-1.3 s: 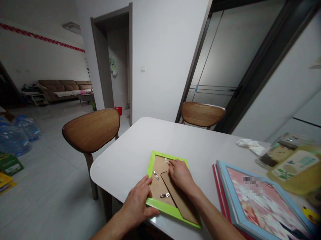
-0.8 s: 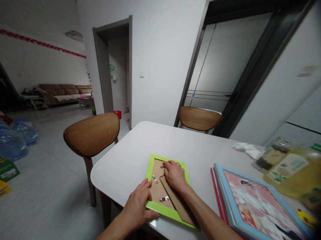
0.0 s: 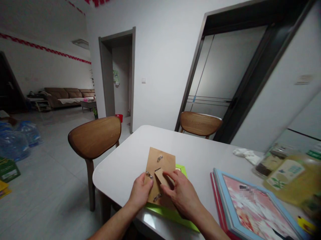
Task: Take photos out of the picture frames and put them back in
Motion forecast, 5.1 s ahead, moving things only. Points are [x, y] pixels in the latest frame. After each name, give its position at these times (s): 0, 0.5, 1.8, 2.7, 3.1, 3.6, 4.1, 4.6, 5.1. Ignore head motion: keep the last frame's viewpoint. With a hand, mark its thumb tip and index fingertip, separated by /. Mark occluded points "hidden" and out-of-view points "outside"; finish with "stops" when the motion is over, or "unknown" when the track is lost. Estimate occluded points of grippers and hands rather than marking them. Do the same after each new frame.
green picture frame: [173, 200] [170, 192] [173, 194] [172, 195] [172, 195] [174, 194] stops
brown backing board with stand: [160, 176] [129, 174] [126, 173] [126, 173] [126, 173] [126, 173] [126, 173] [126, 173] [128, 176]
girl photo with beige paper backing: hidden [169, 188] [144, 180] [146, 167] [175, 188] [173, 188] stops
left hand: [154, 180]/[155, 175] [123, 173]/[123, 172] [127, 188]/[130, 175] [142, 171]/[144, 164] [155, 186]/[150, 172] [163, 217]/[163, 196] [163, 224]/[164, 201] [163, 223]/[168, 203] [124, 202]/[126, 180]
right hand: [165, 182]/[164, 173] [189, 191]/[189, 179] [190, 190]/[191, 181] [162, 170]/[164, 166] [185, 184]/[179, 172] [184, 182]/[177, 175] [181, 184]/[183, 185] [181, 183]/[182, 186] [136, 189]/[138, 180]

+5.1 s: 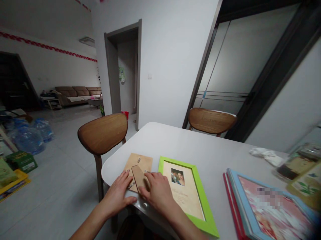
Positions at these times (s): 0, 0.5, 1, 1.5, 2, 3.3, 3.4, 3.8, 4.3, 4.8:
green picture frame: [184, 193] [184, 193] [184, 193] [178, 186] [177, 182] [176, 184] stops
brown backing board with stand: [137, 173] [149, 164] [182, 187] [179, 183] [177, 178] [175, 181] [175, 182] [173, 178] stops
left hand: [132, 198]/[133, 177] [143, 184]/[142, 164] [180, 215]/[175, 185] [176, 222]/[172, 205] [175, 217]/[171, 203] [171, 216]/[169, 203] [171, 217]/[169, 204] [170, 216]/[167, 203] [170, 215]/[168, 203] [171, 218]/[168, 203]
right hand: [143, 186]/[146, 177] [154, 181]/[151, 166] [196, 202]/[190, 191] [187, 201]/[183, 190] [178, 218]/[171, 201] [189, 182]/[186, 184] [187, 182]/[183, 181] [163, 179]/[160, 182] [166, 172]/[165, 173] [169, 162]/[170, 165]

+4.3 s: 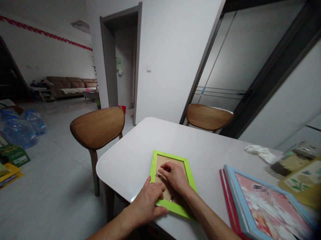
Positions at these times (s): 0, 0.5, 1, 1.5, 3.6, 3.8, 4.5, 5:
green picture frame: [173, 182] [173, 182] [173, 184] [214, 179] [191, 145] [194, 147] [194, 147] [189, 146]
brown backing board with stand: [172, 179] [172, 181] [172, 181] [188, 165] hidden hidden hidden hidden
girl photo with beige paper backing: hidden hidden hidden [213, 172] [193, 144] [197, 145] [197, 145] [188, 144]
stack of blue and red picture frames: [269, 207] [269, 207] [269, 207] [269, 207] [185, 161] [184, 148] stops
left hand: [167, 212]/[165, 200] [167, 215]/[165, 200] [167, 214]/[165, 200] [209, 205]/[192, 180] [173, 147]/[170, 144] [178, 142]/[171, 134] [185, 119]/[198, 145] [173, 147]/[181, 162]
right hand: [163, 169]/[162, 169] [166, 158]/[167, 161] [176, 154]/[177, 157] [215, 183]/[199, 173] [209, 150]/[205, 145] [213, 142]/[214, 131] [233, 129]/[217, 150] [185, 157]/[186, 151]

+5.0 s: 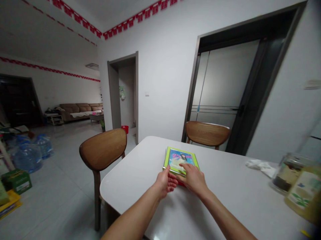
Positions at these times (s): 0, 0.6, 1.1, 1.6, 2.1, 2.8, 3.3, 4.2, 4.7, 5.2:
green picture frame: [181, 162] [193, 174] [187, 223] [186, 227] [186, 225] [184, 223] [183, 221] [184, 224] [183, 223] [182, 220]
brown backing board with stand: hidden hidden [187, 218] [185, 221] [185, 220] [181, 215] [181, 215] [180, 220] [179, 215] [180, 213]
left hand: [168, 163]/[175, 177] [189, 197]/[186, 183] outside outside [167, 216]/[163, 193] [162, 215]/[164, 197] stops
right hand: [179, 173]/[180, 167] [209, 180]/[201, 172] [209, 220]/[200, 206] [208, 218]/[205, 204] [206, 222]/[199, 215] [204, 219]/[198, 212] [170, 210]/[168, 209] [180, 194]/[178, 190] [188, 233]/[177, 220] [183, 237]/outside

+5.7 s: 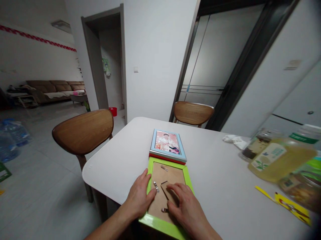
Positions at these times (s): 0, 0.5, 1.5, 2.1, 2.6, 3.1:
green picture frame: [168, 195] [170, 208] [178, 201] [183, 202] [180, 199] [183, 206]
brown backing board with stand: [167, 191] [156, 181] [124, 175] stops
girl photo with beige paper backing: hidden [179, 178] [176, 193] [149, 189] stops
left hand: [154, 189]/[152, 174] [149, 173]/[149, 173] outside/[199, 204] [131, 201]/[132, 183] [144, 227]/[157, 199] [143, 220]/[157, 201]
right hand: [172, 201]/[166, 188] [170, 193]/[166, 181] [196, 188]/[200, 174] [203, 196]/[206, 186] [202, 196]/[203, 186] [201, 197]/[203, 188]

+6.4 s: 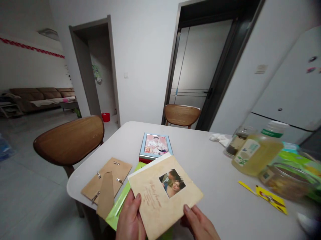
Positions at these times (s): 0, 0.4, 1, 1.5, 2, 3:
green picture frame: [128, 197] [129, 202] [157, 199] [164, 200] [165, 199] [168, 200]
brown backing board with stand: [107, 183] [107, 183] [107, 183] [107, 183] [107, 183] [97, 176]
girl photo with beige paper backing: [166, 195] [178, 197] [187, 200] [167, 200] [169, 200] [166, 196]
left hand: [144, 192]/[141, 179] outside/[137, 221] outside/[147, 209] outside/[148, 212] outside/[156, 232] [107, 215]/[109, 185]
right hand: [181, 204]/[171, 199] [195, 194]/[192, 188] [199, 194]/[192, 181] [178, 187]/[173, 175] [178, 182]/[176, 178] [162, 200]/[160, 189]

